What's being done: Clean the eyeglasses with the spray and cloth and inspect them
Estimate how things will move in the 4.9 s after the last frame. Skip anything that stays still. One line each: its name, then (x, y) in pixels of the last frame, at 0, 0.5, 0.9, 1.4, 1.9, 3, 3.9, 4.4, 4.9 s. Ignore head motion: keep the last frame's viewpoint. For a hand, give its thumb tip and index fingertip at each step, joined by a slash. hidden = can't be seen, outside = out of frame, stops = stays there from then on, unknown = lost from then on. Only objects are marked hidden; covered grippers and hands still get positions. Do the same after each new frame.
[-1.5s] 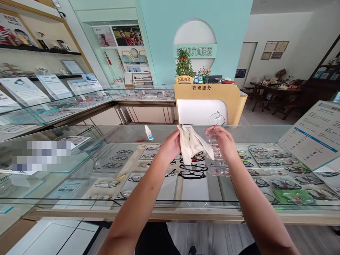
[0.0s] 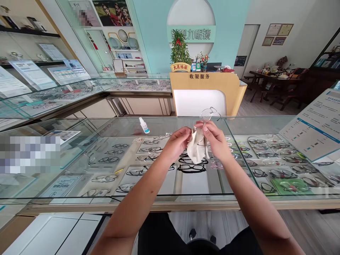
thin metal-framed eyeglasses: (205, 126) (202, 127) (201, 126) (200, 127) (200, 127) (197, 128) (199, 127) (197, 128) (203, 124)
cream cleaning cloth: (197, 147) (196, 149) (195, 149) (195, 146) (197, 142) (192, 142) (198, 140) (193, 143) (192, 135)
left hand: (191, 130)/(189, 138) (199, 138)/(197, 130) (200, 140)/(200, 141) (204, 141)/(203, 140) (207, 142)/(203, 139) (196, 134)/(197, 136) (207, 143)/(202, 140) (199, 133)/(197, 138) (185, 126)/(189, 131)
right hand: (202, 127)/(193, 130) (199, 130)/(188, 130) (199, 131)/(187, 130) (201, 131)/(190, 128) (202, 129)/(196, 132) (198, 132)/(190, 134) (201, 129)/(197, 130) (197, 132)/(192, 133) (204, 127)/(201, 129)

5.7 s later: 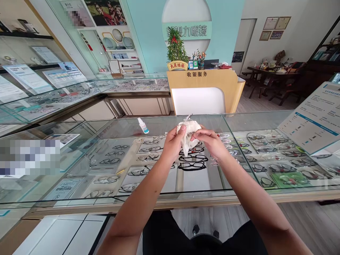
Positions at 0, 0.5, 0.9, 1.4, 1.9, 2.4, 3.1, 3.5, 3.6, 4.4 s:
left hand: (186, 126)/(188, 132) (187, 125)/(187, 133) (192, 131)/(191, 128) (195, 133)/(192, 132) (188, 126)/(187, 135) (187, 126)/(186, 134) (195, 133)/(190, 133) (194, 130)/(189, 135) (192, 129)/(188, 136) (194, 134)/(192, 132)
right hand: (194, 136)/(192, 141) (191, 139)/(191, 145) (196, 133)/(195, 141) (192, 137)/(192, 144) (189, 138)/(190, 147) (187, 141)/(190, 149) (190, 138)/(192, 146) (189, 138)/(191, 147) (187, 139)/(190, 148) (193, 134)/(195, 143)

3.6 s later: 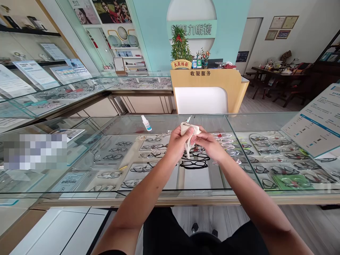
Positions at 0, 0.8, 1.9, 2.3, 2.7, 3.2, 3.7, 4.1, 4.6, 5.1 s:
thin metal-framed eyeglasses: (192, 127) (194, 128) (202, 124) (202, 124) (205, 125) (213, 121) (215, 120) (213, 120) (202, 126) (199, 131)
cream cleaning cloth: (189, 134) (191, 134) (191, 127) (193, 125) (197, 126) (196, 130) (147, 121) (131, 148) stops
left hand: (195, 127)/(191, 134) (197, 132)/(195, 131) (180, 117)/(189, 120) (198, 137)/(198, 116) (200, 139)/(205, 121) (194, 133)/(201, 126) (133, 111)/(136, 108) (138, 123)/(126, 114) (195, 133)/(187, 113) (200, 136)/(195, 120)
right hand: (190, 137)/(192, 146) (196, 133)/(197, 141) (203, 126)/(202, 135) (196, 134)/(195, 139) (200, 133)/(199, 138) (213, 122)/(210, 129) (216, 121)/(213, 128) (214, 124)/(211, 129) (209, 130)/(208, 137) (206, 134)/(205, 141)

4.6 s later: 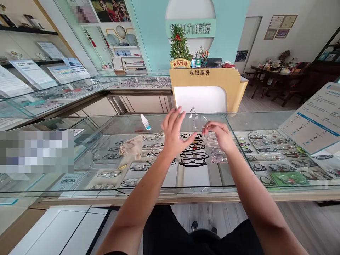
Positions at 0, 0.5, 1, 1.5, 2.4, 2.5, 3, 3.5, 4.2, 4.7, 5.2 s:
thin metal-framed eyeglasses: (201, 124) (197, 129) (193, 123) (187, 122) (197, 59) (203, 60) (202, 66) (202, 68) (204, 70) (202, 68) (201, 68)
left hand: (193, 131)/(186, 111) (199, 134)/(193, 118) (189, 126)/(179, 116) (181, 123)/(171, 115) (190, 79)/(155, 41) (195, 76)/(160, 31) (192, 83)/(170, 53) (191, 80)/(167, 60) (195, 87)/(169, 62) (191, 84)/(169, 59) (190, 82)/(169, 61)
right hand: (207, 128)/(206, 135) (204, 132)/(203, 139) (202, 130)/(204, 119) (195, 127)/(200, 118) (220, 83)/(235, 48) (226, 79)/(244, 40) (220, 82)/(233, 53) (220, 83)/(231, 59) (217, 87)/(228, 63) (216, 87)/(229, 57) (216, 88)/(228, 57)

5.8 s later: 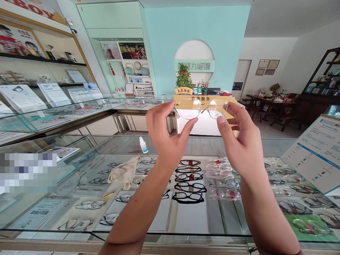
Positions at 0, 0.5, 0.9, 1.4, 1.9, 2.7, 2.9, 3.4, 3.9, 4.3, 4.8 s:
thin metal-framed eyeglasses: (203, 108) (204, 109) (189, 103) (197, 106) (199, 108) (191, 104) (192, 104) (200, 108) (204, 110) (202, 109) (201, 109)
left hand: (196, 120)/(176, 103) (195, 119)/(175, 102) (180, 112)/(163, 95) (190, 116)/(168, 100) (191, 120)/(170, 103) (183, 114)/(165, 96) (183, 114)/(166, 96) (193, 120)/(169, 102) (198, 122)/(175, 105) (194, 120)/(174, 102) (194, 120)/(175, 101)
right hand: (217, 118)/(222, 102) (219, 118)/(221, 102) (209, 124)/(211, 100) (212, 121)/(217, 100) (214, 119)/(217, 102) (214, 120)/(215, 104) (216, 120)/(215, 103) (229, 109)/(222, 106) (232, 107)/(227, 105) (233, 110)/(229, 106) (231, 112)/(228, 108)

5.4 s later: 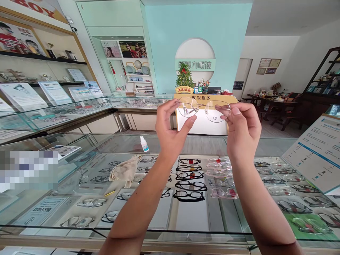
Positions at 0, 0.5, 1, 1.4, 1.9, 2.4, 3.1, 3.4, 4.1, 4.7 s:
thin metal-framed eyeglasses: (202, 109) (206, 111) (204, 113) (205, 121) (206, 126) (207, 122) (196, 116) (193, 123) (166, 158) (162, 162)
left hand: (196, 119)/(177, 99) (200, 119)/(182, 104) (198, 120)/(179, 103) (200, 123)/(188, 103) (203, 129)/(195, 106) (198, 121)/(187, 103) (203, 120)/(198, 126) (192, 120)/(190, 125) (164, 161)/(163, 162) (160, 166)/(161, 166)
right hand: (232, 109)/(229, 110) (235, 107)/(232, 108) (229, 109)/(228, 110) (217, 114)/(215, 116) (207, 124)/(208, 128) (207, 121)/(206, 124) (199, 124)/(195, 123) (197, 128)/(195, 126) (198, 124)/(202, 131) (191, 133)/(198, 142)

